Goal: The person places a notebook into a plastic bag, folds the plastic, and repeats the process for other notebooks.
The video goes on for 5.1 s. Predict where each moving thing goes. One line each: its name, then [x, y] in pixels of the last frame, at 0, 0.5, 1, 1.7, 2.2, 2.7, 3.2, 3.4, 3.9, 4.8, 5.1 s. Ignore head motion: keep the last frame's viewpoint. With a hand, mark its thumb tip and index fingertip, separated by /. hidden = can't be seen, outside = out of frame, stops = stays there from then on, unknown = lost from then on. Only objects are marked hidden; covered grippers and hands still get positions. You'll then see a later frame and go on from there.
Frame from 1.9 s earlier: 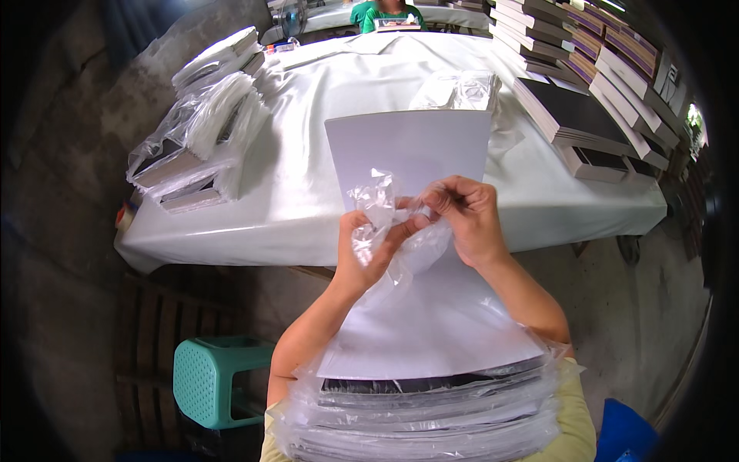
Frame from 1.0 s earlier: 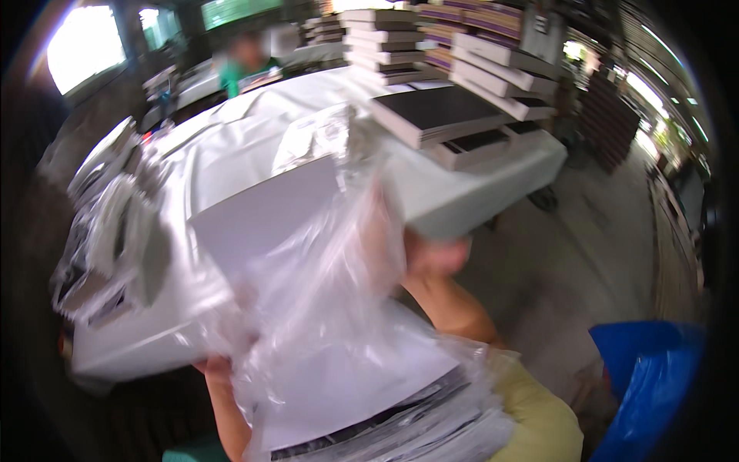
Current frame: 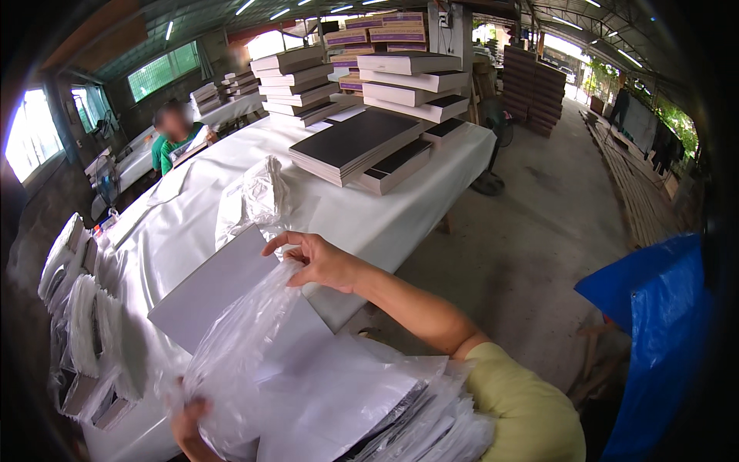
thin black and white notebook: [237, 303] [241, 334] [301, 378] [325, 425] stops
clear plastic bag: [237, 341] [223, 341] [292, 379] [327, 421] stops
clear plastic bag: hidden hidden hidden hidden [242, 376] [257, 374] [262, 368] [258, 376] [271, 363] [273, 342] [246, 348]
clear plastic bag: [185, 398] [209, 397] [236, 395] [209, 410] [184, 375] [213, 361] [220, 363] [198, 364] [208, 438] [207, 409] [196, 403]
left hand: [194, 389]/[178, 367] [168, 381]/[148, 359] [254, 398]/[253, 393] [160, 410]/[172, 364] [192, 368]/[203, 359] [245, 361]/[240, 356] [248, 357]/[235, 344] [209, 355]/[231, 354] [239, 441]/[236, 413] [221, 419]/[210, 391] [207, 401]/[193, 382]
right hand: [291, 289]/[264, 257] [289, 277]/[261, 245] [350, 318]/[334, 308] [345, 255]/[348, 256] [230, 331]/[256, 328] [236, 333]/[228, 302] [236, 332]/[237, 321] [232, 326]/[241, 334] [283, 219]/[282, 234] [325, 276]/[284, 302] [314, 321]/[273, 284]

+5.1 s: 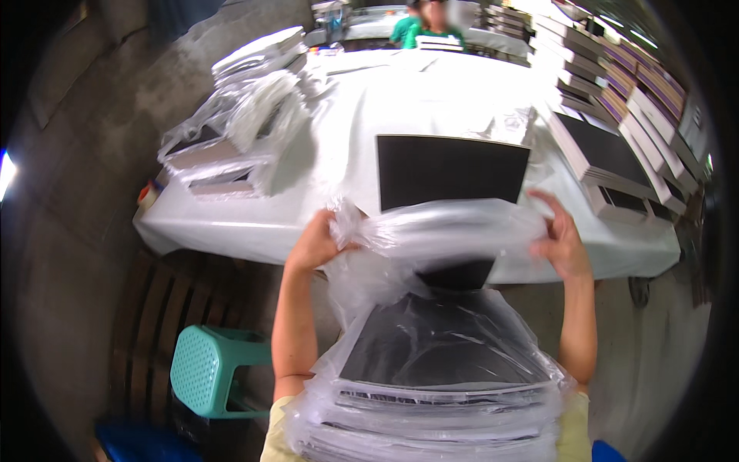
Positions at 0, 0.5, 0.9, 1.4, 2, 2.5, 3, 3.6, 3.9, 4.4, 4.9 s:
thin black and white notebook: [450, 191] [456, 220] [457, 285] [434, 322] [453, 339] stops
clear plastic bag: [445, 231] [448, 209] [462, 258] [439, 323] [456, 342] stops
clear plastic bag: hidden hidden hidden hidden [412, 248] [460, 244] [451, 264] [467, 256] [416, 259] [418, 289] [415, 250]
clear plastic bag: [346, 237] [358, 249] [339, 255] [313, 294] [363, 265] [395, 259] [409, 247] [398, 257] [338, 261] hidden hidden
left hand: [360, 243]/[362, 217] [352, 202]/[363, 163] [355, 252]/[360, 241] [377, 280]/[379, 281] [353, 227]/[401, 177] [418, 226]/[421, 215] [451, 247]/[440, 212] [420, 268]/[442, 261] [312, 241]/[340, 216] [325, 225]/[363, 208] [283, 233]/[335, 189]
right hand: [526, 262]/[516, 204] [519, 200]/[533, 165] [557, 263]/[553, 233] [485, 284]/[485, 280] [445, 281]/[436, 224] [462, 217]/[476, 187] [464, 226]/[472, 195] [520, 171]/[510, 185] [520, 214]/[489, 226] [523, 265]/[485, 259] [497, 284]/[477, 266]

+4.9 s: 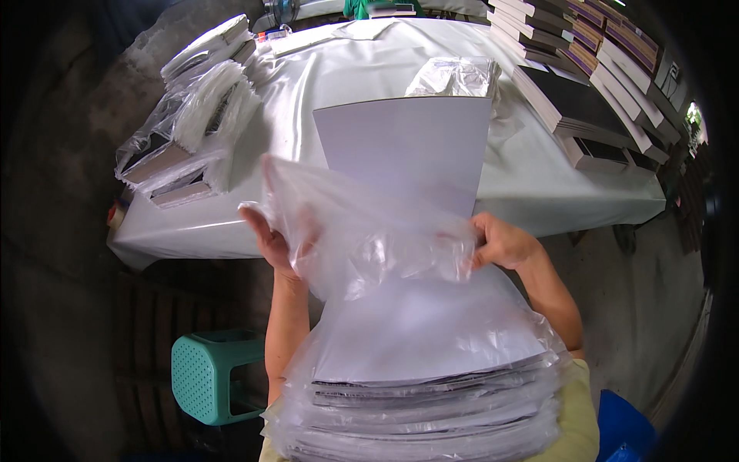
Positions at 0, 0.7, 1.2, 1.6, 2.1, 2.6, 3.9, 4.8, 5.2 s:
thin black and white notebook: [404, 167] [404, 167] [413, 194] [410, 233] [415, 304] [418, 303] [423, 316] stops
clear plastic bag: [369, 231] [404, 165] [408, 161] [416, 222] [419, 305] [422, 306] [427, 313] stops
clear plastic bag: hidden [313, 203] [304, 188] [317, 263] [323, 258] [339, 245] [402, 216] [405, 228] [402, 229]
left hand: [232, 235]/[278, 178] [304, 156]/[302, 111] [312, 173]/[311, 156] [334, 222]/[344, 209] [336, 257]/[343, 263] [348, 248]/[350, 253] [406, 199]/[401, 176] [397, 188]/[397, 181] [406, 200]/[401, 197]
right hand: [470, 253]/[446, 235] [481, 192]/[471, 132] [499, 128]/[506, 122] [533, 196]/[522, 171] [465, 252]/[463, 253] [469, 252]/[469, 252] [431, 167]/[429, 177] [423, 190]/[438, 169] [425, 184]/[429, 188]

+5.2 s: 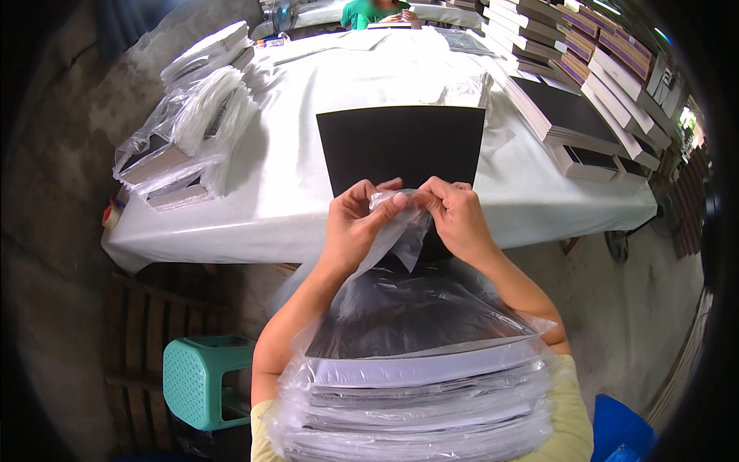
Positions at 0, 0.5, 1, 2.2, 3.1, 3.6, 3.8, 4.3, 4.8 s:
thin black and white notebook: [401, 162] [401, 162] [401, 162] [401, 162] [404, 222] [418, 257] [407, 299] [413, 312] [413, 312]
clear plastic bag: [398, 231] [417, 192] [411, 200] [451, 135] [402, 188] [422, 255] [413, 302] [417, 316] [417, 316]
clear plastic bag: hidden hidden hidden hidden hidden hidden hidden [476, 146] [507, 143]
left hand: [403, 203]/[397, 201] [358, 180]/[378, 203] [268, 173]/[321, 147] [321, 179]/[317, 159] [331, 195]/[340, 190] [346, 261]/[351, 255] [343, 262]/[346, 258] [334, 248]/[334, 246] [349, 228]/[343, 202]
right hand: [421, 189]/[424, 193] [436, 225]/[415, 197] [487, 283]/[443, 260] [490, 167]/[491, 126] [525, 183]/[523, 162] [459, 256]/[459, 254] [456, 262]/[456, 258] [453, 168]/[449, 158] [531, 154]/[529, 157]

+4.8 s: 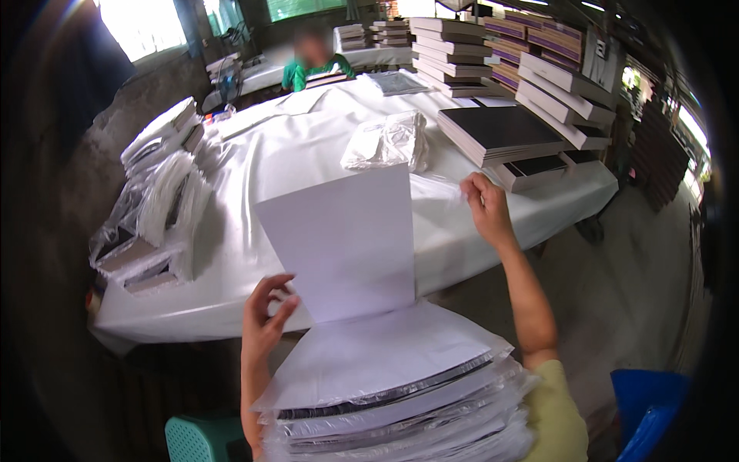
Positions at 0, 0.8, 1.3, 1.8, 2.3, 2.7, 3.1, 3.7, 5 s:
thin black and white notebook: [346, 245] [346, 245] [346, 245] [346, 245] [346, 245] [346, 245] [346, 245] [346, 264] [387, 356]
clear plastic bag: [436, 185] [360, 302] [361, 298] [389, 289] [375, 322] [416, 285] [346, 268] [335, 219] [389, 351]
left hand: [300, 302]/[290, 279] [344, 285]/[337, 282] [335, 276]/[335, 269] [304, 372]/[323, 336] [266, 331]/[300, 312] [314, 334]/[326, 332] [272, 302]/[279, 272] [248, 235]/[261, 226] [287, 333]/[303, 312]
right hand: [463, 189]/[461, 192] [348, 263]/[344, 241] [350, 257]/[352, 263] [446, 161]/[448, 187] [470, 276]/[421, 252] [491, 266]/[442, 224] [433, 234]/[419, 187] [426, 180]/[423, 168] [416, 312]/[412, 305]

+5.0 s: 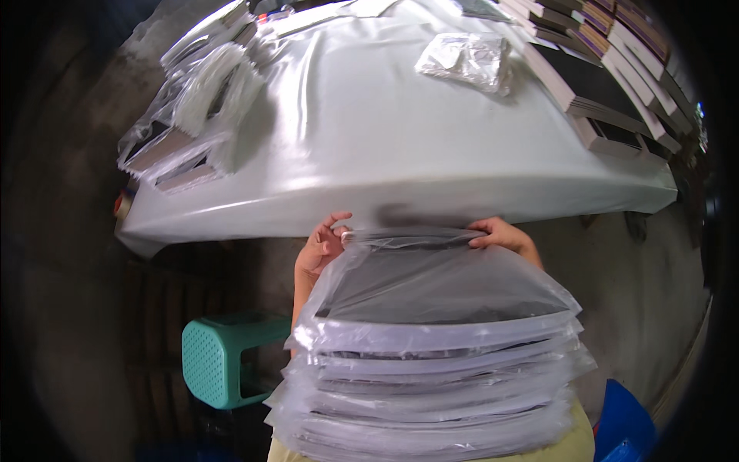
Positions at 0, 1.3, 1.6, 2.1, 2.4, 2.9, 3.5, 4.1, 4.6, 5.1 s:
stack of bagged notebooks: [430, 395] [430, 395] [430, 395] [430, 395] [430, 395] [430, 395] [430, 395] [432, 256] [438, 137] outside
thin black and white notebook: [433, 283] [426, 284] [434, 298] [437, 307] [435, 305] [433, 303] [436, 298] hidden hidden hidden
clear plastic bag: [433, 277] [427, 282] [433, 295] [433, 295] [433, 303] [430, 302] [434, 296] hidden hidden hidden
left hand: [332, 240]/[353, 218] [341, 220]/[354, 223] [365, 231]/[364, 234] [368, 240]/[372, 238] [349, 236]/[353, 232] [351, 233]/[355, 228] [296, 273]/[277, 245] [305, 245]/[302, 223] [313, 140]/[312, 134] outside
right hand: [469, 242]/[465, 233] [473, 220]/[472, 216] [493, 221]/[486, 209] [486, 201]/[483, 188] [477, 223]/[475, 209] [467, 225]/[468, 221] [497, 239]/[495, 223] [533, 235]/[520, 195] [556, 177]/[564, 139] outside

